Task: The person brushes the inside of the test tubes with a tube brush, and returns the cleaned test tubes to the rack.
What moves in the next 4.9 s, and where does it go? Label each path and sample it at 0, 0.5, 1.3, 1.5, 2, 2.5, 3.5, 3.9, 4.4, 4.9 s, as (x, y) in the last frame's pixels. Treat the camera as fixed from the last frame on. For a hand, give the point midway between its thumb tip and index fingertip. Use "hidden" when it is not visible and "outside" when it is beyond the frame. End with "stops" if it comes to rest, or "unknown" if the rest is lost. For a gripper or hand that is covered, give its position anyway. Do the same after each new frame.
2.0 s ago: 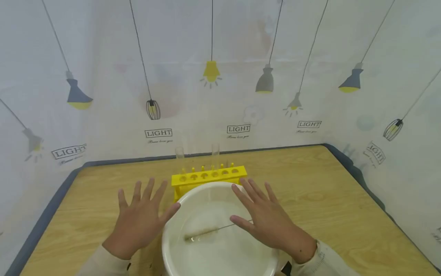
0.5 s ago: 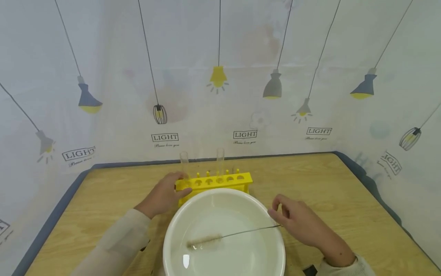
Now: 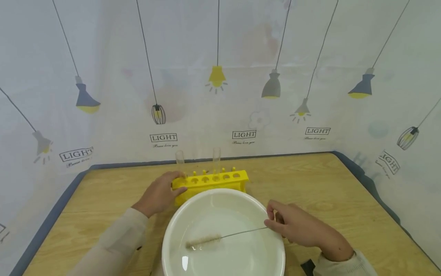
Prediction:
clear glass test tube: (182, 170) (176, 166) (169, 154) (166, 151) (174, 174) (172, 210) (170, 220) (171, 218) (163, 213) (162, 214)
wire-handled tube brush: (232, 235) (231, 234) (236, 226) (237, 224) (237, 222) (240, 220) (254, 198) (251, 199) (244, 200) (241, 202)
left hand: (189, 181) (184, 172) (179, 161) (175, 159) (174, 179) (173, 209) (188, 219) (186, 217) (180, 211) (178, 212)
right hand: (265, 217) (266, 221) (265, 217) (266, 215) (269, 208) (278, 197) (296, 182) (292, 184) (284, 189) (279, 192)

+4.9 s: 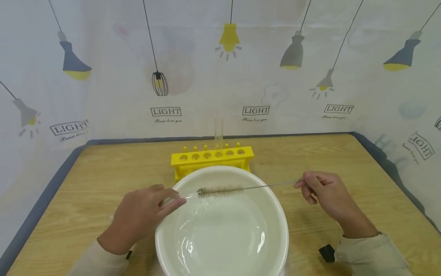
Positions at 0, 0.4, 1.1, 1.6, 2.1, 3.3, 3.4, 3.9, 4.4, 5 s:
clear glass test tube: (165, 201) (159, 198) (154, 199) (158, 201) (158, 197) (154, 205) (154, 205) (156, 204) (156, 204) (157, 209)
wire-handled tube brush: (253, 188) (247, 188) (241, 190) (246, 186) (243, 182) (238, 193) (239, 193) (237, 194) (233, 197) (226, 200)
left hand: (184, 197) (180, 196) (169, 202) (178, 199) (175, 196) (172, 205) (172, 206) (178, 203) (182, 201) (179, 209)
right hand: (297, 178) (291, 183) (292, 186) (297, 182) (298, 178) (292, 186) (292, 187) (294, 190) (290, 192) (281, 193)

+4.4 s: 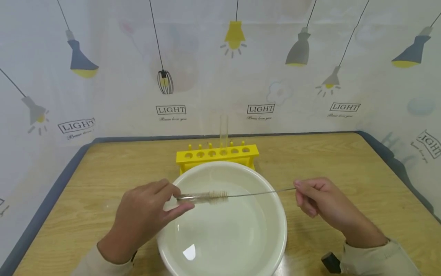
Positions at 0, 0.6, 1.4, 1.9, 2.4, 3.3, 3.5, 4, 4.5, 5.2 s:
clear glass test tube: (162, 201) (163, 206) (163, 209) (160, 207) (162, 207) (169, 214) (176, 211) (177, 217) (183, 218) (186, 212)
wire-handled tube brush: (238, 195) (231, 198) (228, 202) (225, 202) (225, 204) (216, 212) (216, 209) (204, 217) (205, 217) (205, 212)
left hand: (187, 199) (185, 207) (189, 210) (192, 204) (196, 205) (202, 214) (207, 213) (210, 218) (215, 217) (219, 211)
right hand: (295, 191) (287, 191) (284, 194) (280, 198) (284, 204) (272, 211) (272, 210) (263, 217) (262, 217) (270, 221)

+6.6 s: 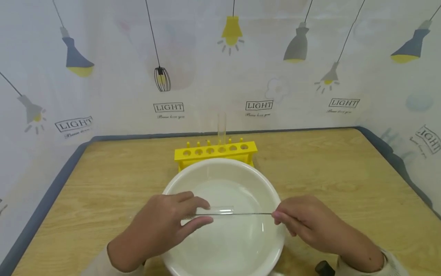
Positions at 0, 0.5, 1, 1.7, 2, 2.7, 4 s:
clear glass test tube: (181, 213) (178, 212) (179, 211) (176, 206) (176, 205) (178, 205) (183, 212)
wire-handled tube brush: (212, 214) (215, 213) (218, 208) (220, 202) (221, 201) (223, 199) (223, 208)
left hand: (211, 212) (206, 215) (204, 210) (203, 207) (204, 204) (206, 203) (210, 212)
right hand: (273, 217) (275, 213) (278, 212) (277, 201) (277, 201) (272, 205) (277, 209)

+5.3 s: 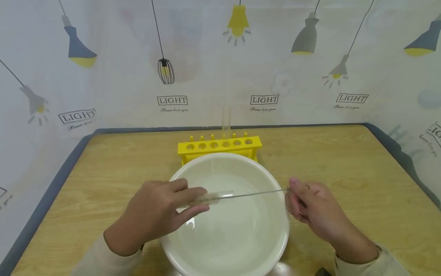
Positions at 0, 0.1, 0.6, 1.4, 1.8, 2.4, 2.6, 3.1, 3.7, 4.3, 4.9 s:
clear glass test tube: (183, 202) (182, 202) (177, 204) (177, 205) (177, 208) (178, 208) (177, 208) (179, 200) (178, 197) (176, 196) (174, 195)
wire-handled tube brush: (230, 197) (230, 198) (229, 202) (231, 202) (233, 202) (237, 199) (238, 198) (244, 187) (240, 186) (236, 189) (232, 191)
left hand: (208, 199) (207, 200) (205, 203) (200, 208) (199, 210) (195, 206) (195, 203) (197, 197) stops
right hand: (292, 194) (291, 195) (278, 197) (282, 192) (285, 191) (290, 189) (296, 187) (300, 180) (295, 182) (292, 186) (290, 190)

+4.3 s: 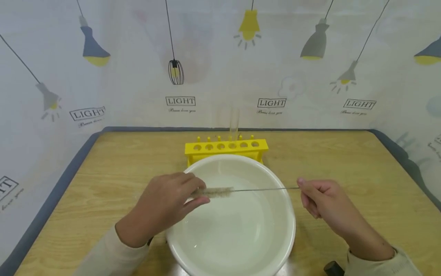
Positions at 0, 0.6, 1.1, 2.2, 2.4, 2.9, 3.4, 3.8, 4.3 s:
clear glass test tube: (183, 195) (182, 194) (182, 195) (181, 195) (181, 195) (186, 200) (192, 203) (192, 208) (190, 213)
wire-handled tube brush: (243, 190) (238, 192) (237, 196) (232, 199) (232, 200) (228, 203) (226, 207) (224, 211) (221, 216)
left hand: (206, 193) (205, 194) (206, 196) (206, 197) (208, 198) (213, 202) (218, 204) (219, 209) (216, 214)
right hand: (299, 190) (297, 193) (297, 195) (293, 200) (292, 201) (290, 205) (288, 210) (285, 216) (281, 220)

